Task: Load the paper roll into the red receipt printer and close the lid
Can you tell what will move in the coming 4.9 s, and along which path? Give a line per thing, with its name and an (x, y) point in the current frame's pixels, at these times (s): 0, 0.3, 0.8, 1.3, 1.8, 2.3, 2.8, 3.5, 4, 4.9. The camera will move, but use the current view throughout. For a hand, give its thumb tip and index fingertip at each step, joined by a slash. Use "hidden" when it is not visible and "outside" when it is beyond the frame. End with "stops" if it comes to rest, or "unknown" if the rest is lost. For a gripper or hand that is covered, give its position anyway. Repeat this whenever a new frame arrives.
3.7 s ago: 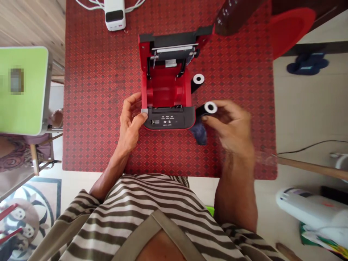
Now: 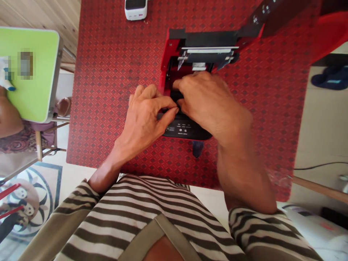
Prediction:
black paper roll with white ends: (176, 95) (175, 95) (181, 100) (182, 102) (183, 100) hidden hidden hidden hidden (181, 102)
red and black receipt printer lid: (208, 46) (208, 46) (208, 46) (208, 46) (206, 63) (190, 85) (189, 86) (208, 46) stops
left hand: (172, 107)/(176, 112) (174, 106)/(175, 111) (182, 119)/(183, 116) (180, 125)/(182, 122) (179, 128)/(181, 124) (176, 128)/(178, 124) (163, 105)/(154, 78) (157, 113)/(158, 92) (162, 117)/(160, 97) (160, 118)/(157, 97)
right hand: (179, 92)/(171, 98) (179, 93)/(168, 99) (191, 116)/(178, 122) (202, 128)/(198, 132) (213, 56)/(207, 43) (206, 113)/(182, 106) (206, 121)/(185, 102) (211, 132)/(217, 96) (208, 139)/(227, 116) (214, 134)/(216, 116)

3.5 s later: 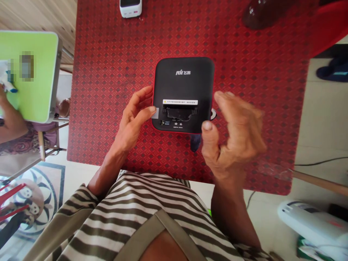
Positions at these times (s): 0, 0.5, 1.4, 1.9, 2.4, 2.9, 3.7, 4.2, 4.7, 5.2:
black paper roll with white ends: (213, 114) (213, 114) (213, 114) (213, 114) (213, 114) (213, 114) (213, 114) (212, 115) (193, 104) (173, 92)
black paper roll with white ends: hidden hidden (176, 97) (173, 93) (175, 95) (229, 73) (217, 84) stops
left hand: (153, 109)/(154, 89) (158, 113)/(156, 93) (156, 114)/(153, 94) (156, 115)/(154, 93) (156, 115)/(154, 94) (156, 115)/(153, 94) (154, 115)/(153, 92) (152, 115)/(153, 92) (153, 116)/(152, 92) (156, 116)/(154, 93)
right hand: (205, 125)/(209, 89) (203, 133)/(220, 109) (208, 128)/(210, 110) (174, 93)/(168, 96) (167, 101)/(169, 99) (210, 86)/(213, 72) (201, 90)/(210, 83) (200, 123)/(203, 106) unknown

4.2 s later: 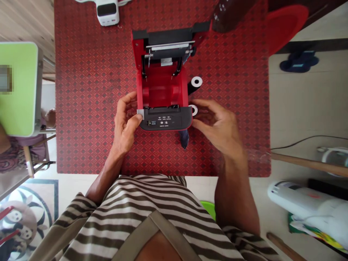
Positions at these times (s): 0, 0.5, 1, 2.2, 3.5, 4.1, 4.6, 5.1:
black paper roll with white ends: (194, 111) (175, 102) (155, 93) (157, 92) (160, 95) hidden hidden hidden
red and black receipt printer lid: (169, 44) (169, 44) (169, 44) (169, 44) (169, 44) (164, 78) (163, 82) (164, 82)
left hand: (139, 116)/(138, 95) (141, 118)/(138, 95) (143, 118)/(139, 95) (149, 104)/(154, 102) (157, 114)/(163, 116) (153, 120)/(169, 117) (150, 118)/(167, 116) (144, 104)/(134, 83)

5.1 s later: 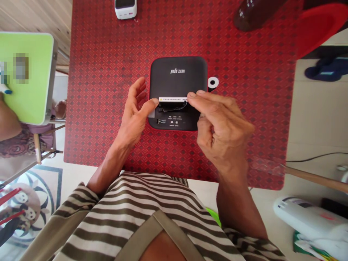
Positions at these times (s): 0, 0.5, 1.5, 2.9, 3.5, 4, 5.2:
black paper roll with white ends: hidden hidden hidden (171, 92) (280, 92) (204, 113) (205, 114)
black paper roll with white ends: (213, 83) (213, 83) (213, 83) (213, 83) (213, 83) (213, 83) (260, 82)
red and black receipt printer lid: (178, 80) (177, 81) (189, 40) stops
left hand: (154, 102)/(145, 80) (155, 103)/(149, 87) (152, 112)/(149, 93) (153, 114)/(150, 94) (152, 114)/(150, 94) (150, 111)/(148, 94) (162, 127)/(148, 87)
right hand: (205, 115)/(180, 97) (197, 119)/(184, 98) (198, 134)/(215, 111) (164, 94)/(164, 91) (192, 118)/(202, 96) (193, 121)/(194, 111) (215, 103)/(227, 79)

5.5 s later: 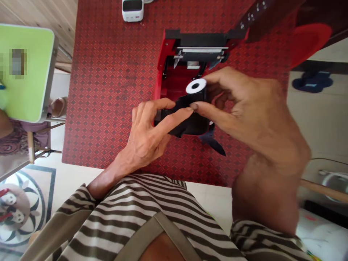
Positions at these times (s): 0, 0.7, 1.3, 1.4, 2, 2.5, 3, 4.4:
black paper roll with white ends: (196, 91) (176, 94) (175, 95) (177, 94) (177, 97) hidden hidden hidden
red and black receipt printer lid: (201, 46) (201, 46) (201, 46) (201, 46) (195, 61) (186, 83) (185, 85) (200, 45)
left hand: (168, 128)/(193, 111) (166, 114)/(173, 113) (173, 116)/(173, 111) (172, 112)/(173, 111) (176, 118)/(183, 117) (176, 120)/(181, 118) (160, 107)/(148, 78) (155, 113)/(153, 94)
right hand: (188, 108)/(190, 94) (171, 99)/(174, 102) (173, 99)/(173, 102) (177, 98)/(172, 104) (217, 51)/(196, 50) (201, 116)/(184, 102) (198, 120)/(186, 100) (197, 138)/(218, 118)

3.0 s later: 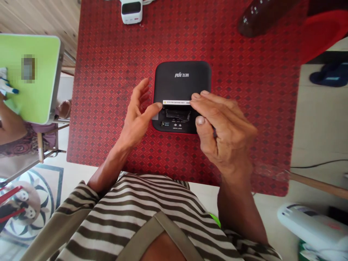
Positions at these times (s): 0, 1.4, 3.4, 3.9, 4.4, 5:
black paper roll with white ends: hidden hidden (180, 97) (302, 45) (223, 85) (218, 89)
red and black receipt printer lid: (182, 83) (195, 43) stops
left hand: (159, 107)/(147, 78) (154, 112)/(152, 94) unknown
right hand: (196, 119)/(183, 99) (197, 137)/(217, 116) (182, 101)/(177, 98) (264, 57)/(286, 44) (210, 91)/(222, 84) (217, 105)/(232, 87)

